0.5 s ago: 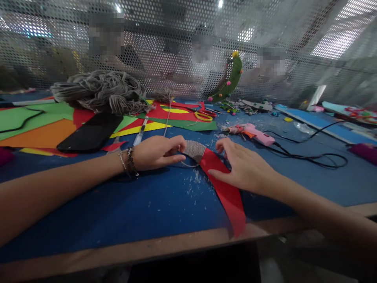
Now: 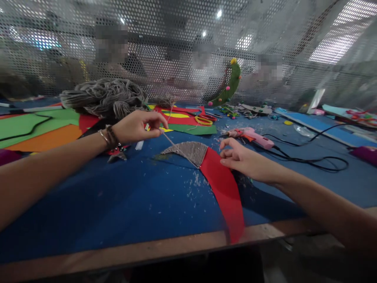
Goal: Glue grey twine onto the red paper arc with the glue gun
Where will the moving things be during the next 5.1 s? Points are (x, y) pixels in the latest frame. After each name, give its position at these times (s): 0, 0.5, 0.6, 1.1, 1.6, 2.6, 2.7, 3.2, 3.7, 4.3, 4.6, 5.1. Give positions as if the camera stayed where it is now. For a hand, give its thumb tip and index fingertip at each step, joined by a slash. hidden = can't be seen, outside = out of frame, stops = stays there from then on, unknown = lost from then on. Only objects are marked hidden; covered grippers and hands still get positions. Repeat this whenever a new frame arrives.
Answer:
red paper arc partly wrapped in grey twine: (217, 173) (213, 183) (211, 187) (211, 192) (212, 189) (209, 183) stops
grey twine strand: (167, 138) (171, 140) (160, 140) (183, 136) (180, 144) (188, 144) (188, 144) (189, 145) (187, 146) (186, 146) (185, 144) (185, 143)
left hand: (162, 131)/(164, 128) (160, 115)/(160, 128) (165, 119)/(163, 131) (180, 123)/(182, 122) (183, 170)/(186, 175) (173, 204)/(191, 189) (172, 204)/(191, 189) (169, 207)/(191, 187) (168, 209)/(191, 187) (166, 211)/(191, 188) (165, 214)/(193, 187) (163, 216)/(193, 181)
right hand: (218, 163)/(221, 152) (211, 166)/(214, 159) (208, 165)/(208, 160) (184, 168)/(176, 173) (199, 174)/(201, 173) (196, 158)/(198, 163) (195, 157)/(198, 162) (195, 157)/(199, 159) (191, 157)/(197, 157) stops

